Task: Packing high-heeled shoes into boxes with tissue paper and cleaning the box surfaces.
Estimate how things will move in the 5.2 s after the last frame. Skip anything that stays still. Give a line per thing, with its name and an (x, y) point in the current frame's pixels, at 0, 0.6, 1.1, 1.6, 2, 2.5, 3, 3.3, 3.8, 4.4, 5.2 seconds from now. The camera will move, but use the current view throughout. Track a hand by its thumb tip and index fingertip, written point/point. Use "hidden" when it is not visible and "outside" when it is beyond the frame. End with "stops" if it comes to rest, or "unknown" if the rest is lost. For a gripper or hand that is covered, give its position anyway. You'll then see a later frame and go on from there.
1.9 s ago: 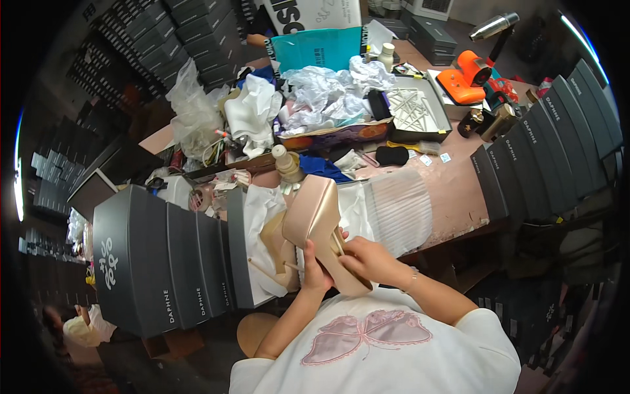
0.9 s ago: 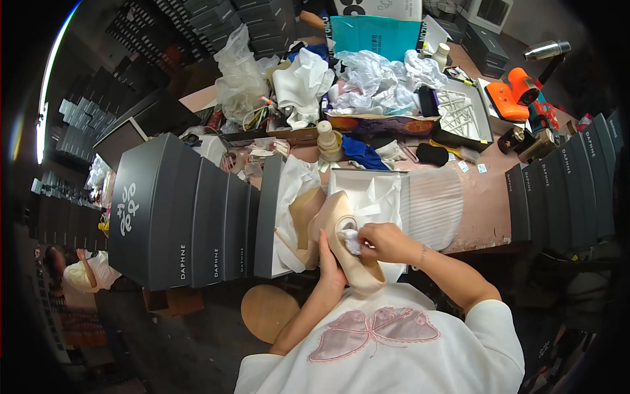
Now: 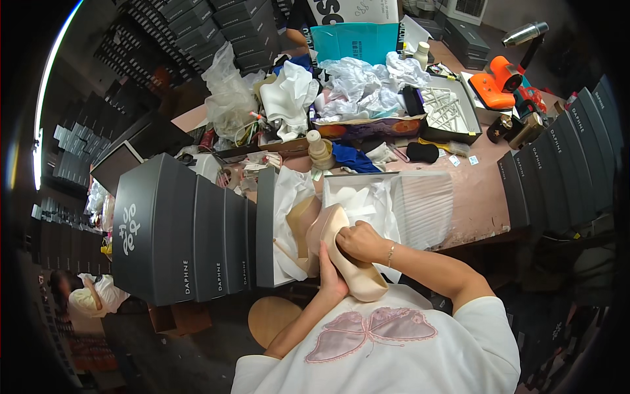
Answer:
beige satin high-heeled shoe: (346, 254) (339, 219) (375, 264) (361, 272) (343, 245) (355, 259) (354, 254) (324, 259) (344, 261) (330, 262) (357, 263)
white foam toe insert: hidden (371, 194) (371, 194) (371, 194) (371, 194) (371, 194) (371, 194) (359, 213) (337, 247) (321, 247) (325, 248)
left hand: (318, 240)/(341, 234) (335, 247)/(323, 219) (365, 300)/(337, 266) (357, 300)/(340, 250) (311, 207)/(321, 200) (332, 215)/(342, 219) (319, 246)/(341, 239) (293, 244)/(328, 239) (313, 248)/(347, 243) (303, 252)/(337, 250) (336, 245)/(355, 243)
right hand: (347, 245)/(350, 242) (363, 199)/(349, 190) (389, 318)/(350, 288) (405, 295)/(357, 262) (376, 277)/(362, 247) (341, 244)/(344, 241) (351, 252)/(353, 243) (369, 196)/(367, 191) (353, 262)/(355, 257) (342, 201)/(347, 189) (350, 237)/(338, 202)

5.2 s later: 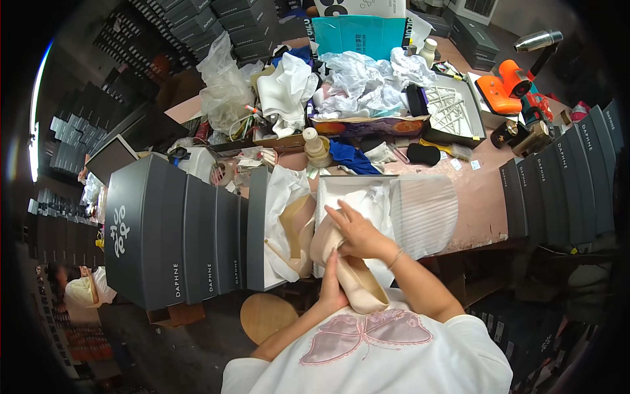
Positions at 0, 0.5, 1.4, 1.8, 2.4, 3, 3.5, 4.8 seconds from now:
beige satin high-heeled shoe: (349, 268) (327, 264) (344, 259) (356, 255) (372, 232) (357, 241) (364, 239) (362, 229)
beige satin high-heeled shoe: (296, 232) (296, 232) (296, 232) (296, 232) (299, 223) (297, 238) (305, 236) (320, 233)
clear plastic shoe shaper: hidden hidden (345, 249) (360, 238) (368, 220) (358, 228) (362, 225) hidden
left hand: (330, 249)/(349, 246) (305, 255)/(333, 253) (314, 244)/(347, 241) (333, 240)/(363, 239) (309, 246)/(294, 226) (295, 246)/(285, 225) (301, 253)/(294, 235) (310, 220)/(323, 206)
right hand: (344, 240)/(333, 204) (363, 203)/(360, 190) (353, 258)/(346, 249) (360, 244)/(367, 236) (375, 219)/(373, 202) (370, 267)/(362, 246) (376, 249)/(370, 239) (369, 213)/(352, 200)

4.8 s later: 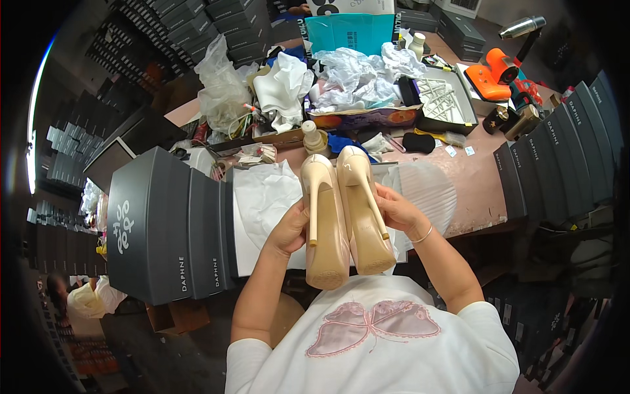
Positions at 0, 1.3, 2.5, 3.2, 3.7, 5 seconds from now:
beige satin high-heeled shoe: (365, 212) (330, 226) (407, 248) (397, 307) (440, 327) (461, 302)
beige satin high-heeled shoe: (324, 222) (296, 212) stops
white fabric dust bag: (352, 199) (352, 199) (369, 207) (396, 305) (436, 364) (467, 335)
left hand: (315, 205)/(326, 193) (320, 228)/(327, 213) (359, 270)/(362, 265) (366, 265)/(370, 255) (409, 310)/(412, 298) (424, 345)/(416, 315)
right hand: (371, 195)/(353, 185) (351, 265)/(345, 228) (453, 259)/(417, 254) (436, 344)/(412, 311) (461, 338)/(441, 323) (416, 342)/(428, 319)

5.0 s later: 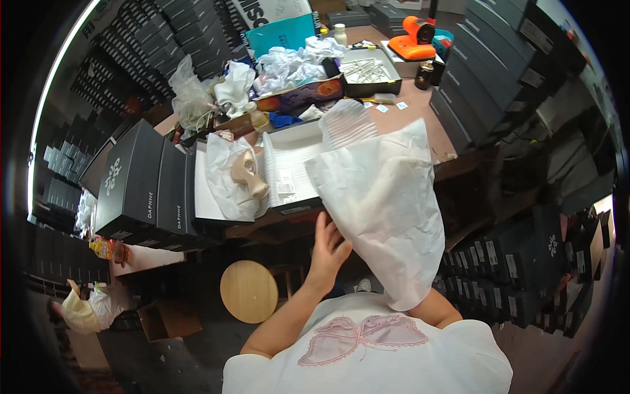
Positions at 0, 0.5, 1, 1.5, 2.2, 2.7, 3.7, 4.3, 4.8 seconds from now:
beige satin high-heeled shoe: (389, 197) (266, 131) (307, 151) (307, 176) hidden hidden hidden hidden hidden
beige satin high-heeled shoe: (249, 177) (249, 177) (249, 177) (259, 187) (313, 153) (315, 140) (271, 155) (286, 156) (304, 133)
white fabric dust bag: (389, 207) (260, 136) (306, 156) (311, 184) (291, 168) stops
white fabric dust bag: (226, 177) (226, 177) (226, 177) (226, 177) (227, 165) (223, 124) (212, 112) (224, 114) (288, 110)
left hand: (359, 249)/(347, 222) (277, 173)/(272, 167) (293, 178)/(279, 151) (263, 189)/(249, 190) (251, 153)/(238, 135) (236, 113)/(231, 116) (203, 145)/(213, 121) (214, 136)/(224, 108) (319, 178)/(339, 158)
right hand: (354, 251)/(358, 220) (333, 152)/(343, 137) (303, 166)/(307, 160) (317, 190)/(320, 183) (318, 172)/(315, 161) (338, 148)/(322, 153) (302, 132)/(280, 146) (296, 132)/(278, 148) (289, 134)/(287, 123)

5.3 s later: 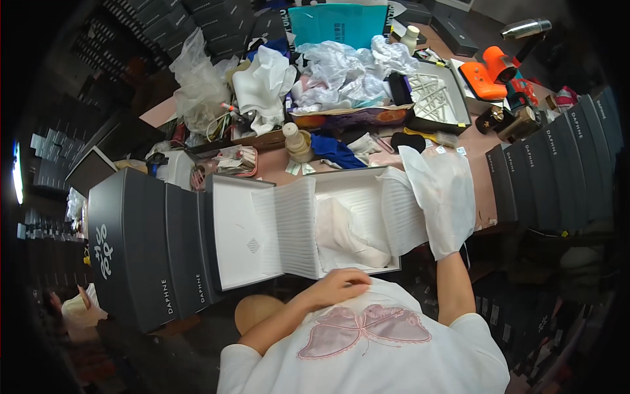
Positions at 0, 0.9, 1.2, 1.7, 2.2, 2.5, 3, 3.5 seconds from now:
beige satin high-heeled shoe: (398, 196) (435, 184) (435, 184) (435, 184) hidden hidden hidden hidden
white fabric dust bag: (441, 197) (437, 201) (437, 201) (433, 201) (467, 180) (422, 184) (357, 228) (357, 207)
white ribbed foam sheet: (402, 212) (363, 215) (372, 215) (353, 218) stops
left hand: (360, 290)/(366, 284) (367, 251)/(365, 244) (359, 233)/(355, 213) (375, 222)/(377, 208) (437, 196)/(440, 205) (427, 213)/(437, 207) (311, 243)/(300, 219) (364, 218)/(344, 210)
right hand: (429, 201)/(428, 189) (352, 248)/(352, 233) (445, 248)/(455, 236) (465, 225)/(466, 219) (483, 184)/(484, 179) (475, 240)/(462, 247) (461, 248)/(429, 204) (371, 237)/(386, 210)

